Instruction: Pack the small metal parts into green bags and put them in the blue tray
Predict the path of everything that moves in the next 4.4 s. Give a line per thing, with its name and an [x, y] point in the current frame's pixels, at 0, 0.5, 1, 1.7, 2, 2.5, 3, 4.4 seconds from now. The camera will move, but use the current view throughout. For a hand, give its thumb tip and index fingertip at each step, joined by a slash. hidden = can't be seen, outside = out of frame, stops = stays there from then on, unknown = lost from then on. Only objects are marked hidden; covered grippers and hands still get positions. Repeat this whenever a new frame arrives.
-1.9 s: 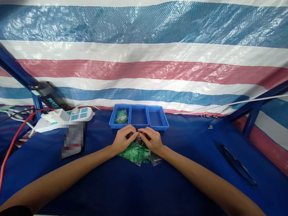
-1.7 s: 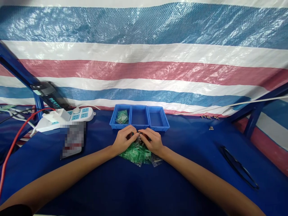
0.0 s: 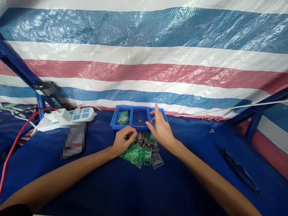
small metal part: [141, 120] [140, 112] stops
small metal part: hidden hidden hidden hidden [140, 140] [141, 129] [143, 127] [139, 133]
left hand: [136, 133]/[136, 136] [136, 134]/[136, 136] [136, 134]/[136, 135] [136, 134]/[136, 135] [136, 133]/[136, 135] [138, 135]/[132, 139] [137, 135]/[125, 140] [137, 133]/[137, 133]
right hand: [148, 122]/[154, 104] [149, 123]/[156, 103] [143, 138]/[143, 132] [141, 142]/[143, 143] [142, 140]/[142, 141] [143, 128]/[144, 130] [145, 124]/[145, 126] [141, 135]/[142, 131]

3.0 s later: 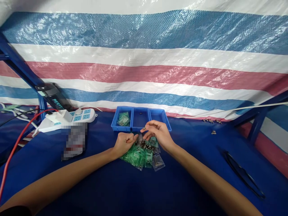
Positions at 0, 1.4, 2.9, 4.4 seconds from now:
small metal part: [144, 128] [140, 134] stops
left hand: [138, 136]/[125, 141] [138, 134]/[138, 134] stops
right hand: [145, 125]/[146, 127] [142, 136]/[143, 132] [141, 137]/[143, 136] [141, 137]/[143, 136]

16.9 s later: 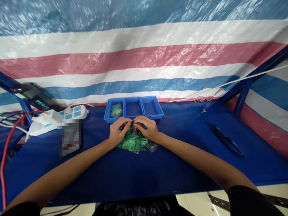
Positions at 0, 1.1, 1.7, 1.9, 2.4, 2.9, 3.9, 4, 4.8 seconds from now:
small metal part: [133, 121] [134, 124] [133, 123] [132, 123] [133, 125] [132, 126] [133, 126] [134, 124] [138, 129]
right hand: [136, 125]/[134, 124] [137, 126]/[134, 124] [139, 125]/[133, 123] [140, 124]/[133, 124] [140, 125]/[132, 126] [139, 126]/[131, 127] [139, 126]/[132, 125] [140, 125]/[133, 125] [138, 129]/[145, 134]

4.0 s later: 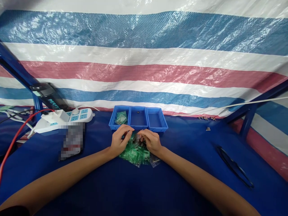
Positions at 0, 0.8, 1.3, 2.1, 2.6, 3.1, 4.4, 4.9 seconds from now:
small metal part: [138, 133] [142, 138] [141, 138] [141, 131] [140, 131] [137, 130] [140, 139] [140, 137]
right hand: [144, 135]/[138, 134] [142, 139]/[148, 145] [141, 137]/[148, 144] [145, 134]/[141, 131] [146, 134]/[139, 130] [140, 136]/[137, 130] [137, 140]/[142, 137] [138, 138]/[142, 140]

